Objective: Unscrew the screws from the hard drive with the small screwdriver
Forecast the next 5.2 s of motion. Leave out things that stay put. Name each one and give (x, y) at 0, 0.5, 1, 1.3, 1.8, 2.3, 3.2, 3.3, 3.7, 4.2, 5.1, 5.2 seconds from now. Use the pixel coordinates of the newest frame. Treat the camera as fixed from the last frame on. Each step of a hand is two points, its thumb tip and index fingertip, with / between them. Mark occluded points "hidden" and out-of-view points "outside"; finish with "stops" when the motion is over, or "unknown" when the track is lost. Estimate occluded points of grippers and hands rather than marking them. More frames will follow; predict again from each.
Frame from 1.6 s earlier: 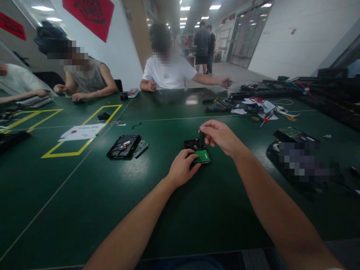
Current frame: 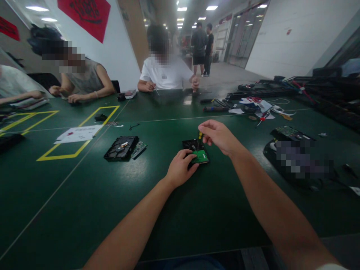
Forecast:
small yellow and black screwdriver: (200, 138) (200, 138) (200, 137) (199, 138) (198, 139) (201, 138) (200, 139) (200, 139) (200, 140) (200, 138) (191, 136) (191, 137)
right hand: (198, 128)/(199, 129) (198, 128)/(200, 128) (200, 127)/(197, 127) (197, 129)/(198, 128) (195, 131)/(197, 131) (199, 127)/(197, 128) (196, 129)/(200, 129) (197, 128)/(198, 130) (195, 130)/(199, 131) (199, 128)/(195, 128) (189, 127)/(190, 127) (190, 127)/(191, 127)

